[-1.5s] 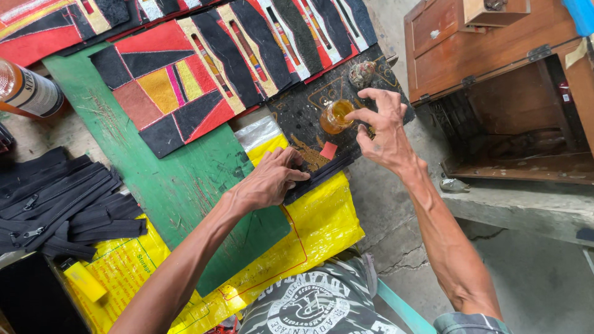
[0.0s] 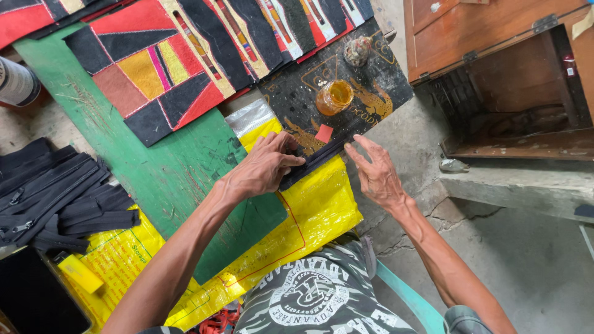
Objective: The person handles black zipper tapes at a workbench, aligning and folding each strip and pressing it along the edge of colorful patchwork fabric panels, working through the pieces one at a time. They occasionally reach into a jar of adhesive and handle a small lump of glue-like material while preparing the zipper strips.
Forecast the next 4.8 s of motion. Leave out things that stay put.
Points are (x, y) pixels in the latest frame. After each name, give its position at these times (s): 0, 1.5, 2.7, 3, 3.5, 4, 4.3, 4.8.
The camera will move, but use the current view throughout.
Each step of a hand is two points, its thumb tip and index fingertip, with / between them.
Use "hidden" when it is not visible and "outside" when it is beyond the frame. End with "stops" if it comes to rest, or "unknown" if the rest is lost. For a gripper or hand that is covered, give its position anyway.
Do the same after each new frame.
black zipper strip: (317, 159) (315, 160) (314, 158) (314, 159) (315, 159) (316, 158) (316, 159) (305, 167)
left hand: (288, 173)/(306, 164) (283, 174)/(301, 166) (290, 174)/(296, 170) (290, 176)/(297, 170) (290, 175)/(295, 171) (290, 172)/(289, 171) (294, 172)/(296, 165) (293, 176)/(297, 162)
right hand: (364, 166)/(348, 147) (368, 169)/(357, 145) (372, 167)/(355, 143) (370, 173)/(352, 149) (365, 168)/(349, 148) (383, 166)/(359, 147) (383, 160)/(375, 136) (314, 165)/(306, 123)

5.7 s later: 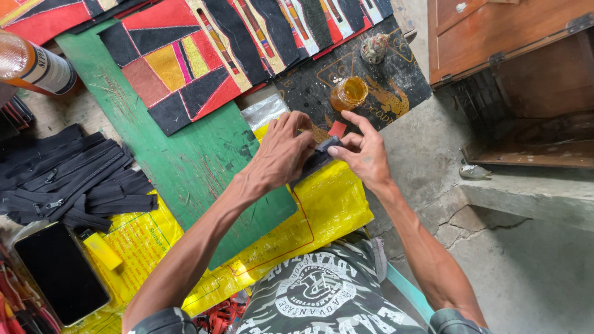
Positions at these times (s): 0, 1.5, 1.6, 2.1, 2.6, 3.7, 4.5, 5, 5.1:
left hand: (308, 154)/(310, 146) (302, 179)/(303, 164) (303, 180)/(303, 165) (303, 180)/(311, 158) (292, 179)/(324, 161) (291, 181)/(323, 165) stops
right hand: (330, 151)/(343, 112) (346, 149)/(363, 122) (346, 149)/(363, 121) (350, 147)/(368, 118) (352, 146)/(370, 117) (349, 150)/(375, 124) (351, 113)/(359, 54) (351, 115)/(355, 96) (350, 116)/(354, 98)

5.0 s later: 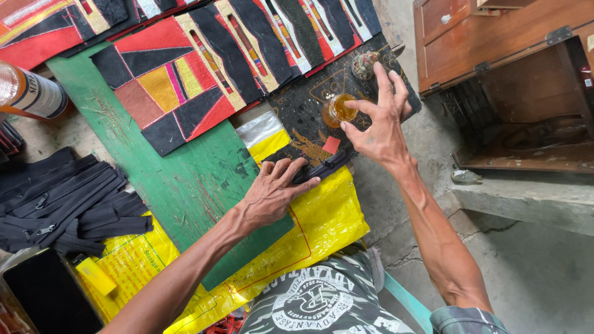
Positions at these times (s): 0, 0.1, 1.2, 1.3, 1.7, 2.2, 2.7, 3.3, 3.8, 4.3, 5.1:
left hand: (286, 198)/(317, 179) (286, 198)/(317, 180) (285, 197)/(317, 179) (287, 198)/(318, 179) (287, 196)/(318, 179) (287, 196)/(317, 179) (287, 196)/(318, 179) (295, 195)/(314, 166) (292, 194)/(302, 154) (287, 196)/(302, 153) (283, 189)/(298, 145)
right hand: (344, 130)/(348, 111) (343, 131)/(347, 113) (341, 131)/(344, 116) (348, 132)/(349, 116) (363, 144)/(355, 117) (401, 147)/(393, 144) (354, 184)/(351, 163) (346, 187)/(343, 163) (337, 195)/(331, 171) (334, 196)/(331, 172) (321, 205)/(312, 181)

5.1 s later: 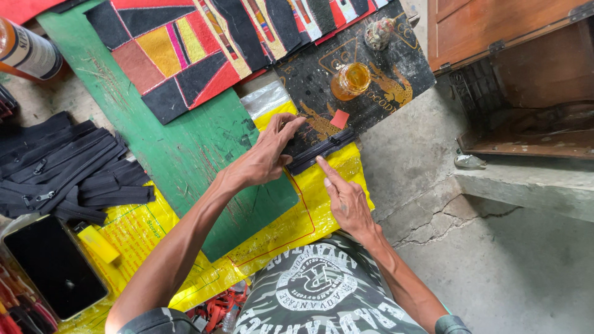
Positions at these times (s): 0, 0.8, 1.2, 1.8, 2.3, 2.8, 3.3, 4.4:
right hand: (326, 182)/(317, 157) (315, 195)/(299, 173) (312, 197)/(293, 172) (313, 202)/(298, 175) (314, 202)/(297, 176) (321, 192)/(305, 177) (381, 99)/(365, 88) (366, 159)/(352, 138)

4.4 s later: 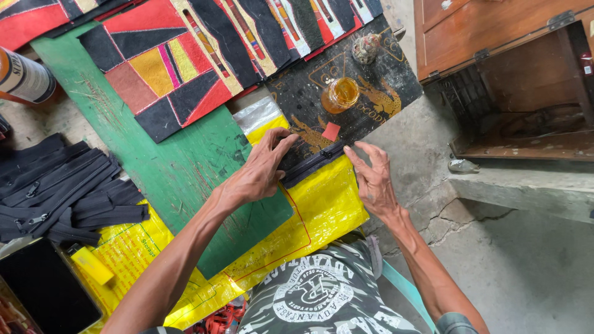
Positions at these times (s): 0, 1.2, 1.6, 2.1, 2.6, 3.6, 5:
black zipper strip: (314, 162) (304, 156) (306, 162) (303, 162) (308, 159) (307, 163) (205, 20)
left hand: (279, 179)/(296, 136) (268, 173)/(298, 140) (273, 184)/(294, 153) (269, 184)/(290, 155) (288, 165)/(303, 146) (316, 153)/(321, 149) (229, 41)/(223, 47)
right hand: (359, 169)/(345, 150) (357, 165)/(338, 141) (353, 163)/(335, 140) (351, 164)/(328, 142) (353, 172)/(330, 149) (375, 168)/(376, 145) (364, 155)/(361, 136)

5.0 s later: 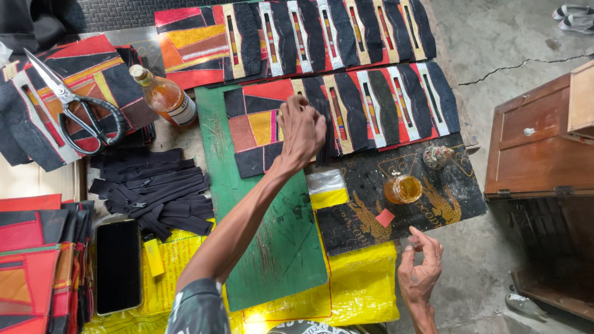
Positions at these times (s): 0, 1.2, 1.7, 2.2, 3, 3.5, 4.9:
black zipper strip: (312, 102) (317, 113) stops
black zipper strip: hidden hidden hidden (167, 209) (360, 221) (386, 227) (378, 233)
left hand: (323, 119)/(316, 123) (238, 141)/(234, 150) (166, 202)/(171, 190) (164, 224)/(168, 222) (356, 217)/(352, 211) (394, 226)/(386, 221) (352, 243)/(350, 222)
right hand: (411, 249)/(412, 230) (412, 249)/(414, 232) (409, 250)/(409, 234) (403, 247)/(403, 232) (390, 233)/(417, 207) (416, 255)/(439, 239) (407, 247)/(425, 227)

